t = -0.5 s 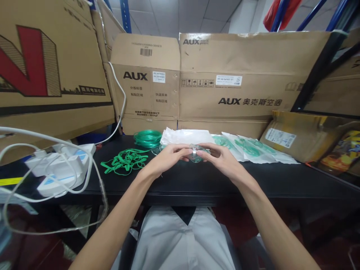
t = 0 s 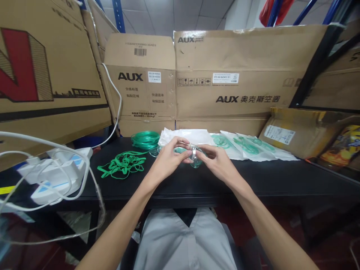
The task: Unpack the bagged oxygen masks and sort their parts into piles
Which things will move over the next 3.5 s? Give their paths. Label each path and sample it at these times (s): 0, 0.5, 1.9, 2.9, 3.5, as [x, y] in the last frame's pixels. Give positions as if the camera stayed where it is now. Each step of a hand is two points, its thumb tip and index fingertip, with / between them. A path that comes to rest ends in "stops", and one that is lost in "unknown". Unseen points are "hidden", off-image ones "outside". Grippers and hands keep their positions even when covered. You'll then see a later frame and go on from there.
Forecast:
clear oxygen mask: [194, 157] [195, 157] [200, 162] stops
metal nose clip: [193, 152] [193, 149] [191, 157] [186, 154] [159, 175]
left hand: [193, 151]/[192, 147] [196, 152]/[194, 155] [194, 164]/[199, 152] [189, 160]/[190, 153] [167, 180]/[167, 172]
right hand: [196, 152]/[190, 148] [195, 151]/[191, 146] [197, 166]/[194, 161] [197, 163]/[198, 163] [199, 162]/[199, 161]

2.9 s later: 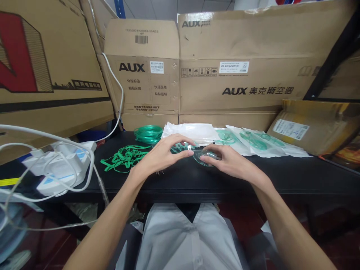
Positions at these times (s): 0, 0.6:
metal nose clip: [190, 148] [162, 170]
left hand: [193, 155]/[194, 147] [170, 175]/[170, 166]

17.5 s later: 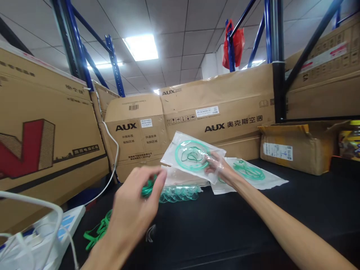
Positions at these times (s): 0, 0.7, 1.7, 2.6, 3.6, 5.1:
white and clear packaging bag: [192, 156] [179, 163] [180, 175] [178, 178] stops
coiled green tubing: [192, 156] [233, 136] [203, 161] [212, 234] [217, 238] [229, 226]
clear oxygen mask: [193, 154] [231, 137] [198, 168] [198, 217] [202, 217] [166, 219]
green elastic strap: [193, 157] [232, 140] [204, 169] [202, 224] [214, 228] hidden
left hand: [163, 171]/[160, 163] [160, 163]/[155, 166] [184, 163]/[180, 163] [193, 218]/[193, 208] [215, 217]/[211, 215] [212, 199]/[208, 190]
right hand: [205, 158]/[205, 155] [242, 140]/[239, 141] [220, 163]/[221, 163] [221, 206]/[217, 206] [217, 214]/[216, 219] [234, 198]/[231, 194]

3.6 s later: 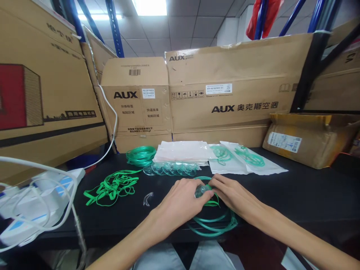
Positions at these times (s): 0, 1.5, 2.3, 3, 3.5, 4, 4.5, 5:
coiled green tubing: [211, 210] [223, 201] [234, 206] [188, 151] [135, 154] stops
clear oxygen mask: [202, 191] [166, 188] [164, 193] [164, 193] [164, 193] [170, 188] [171, 171] [201, 162]
green elastic strap: [210, 202] hidden hidden [170, 200] [170, 200] [172, 195] [191, 193] [189, 187]
left hand: [213, 192]/[208, 191] [212, 176]/[207, 168] [225, 189]/[216, 183] [179, 138]/[181, 144] [136, 141]/[130, 146] [171, 187]/[174, 184] [184, 166]/[183, 165] [191, 175]/[187, 182]
right hand: [213, 190]/[211, 194] [231, 179]/[229, 174] [236, 183]/[239, 184] [211, 143]/[206, 148] [175, 138]/[172, 141] [178, 179]/[180, 187] [188, 172]/[187, 171] [204, 157]/[207, 156]

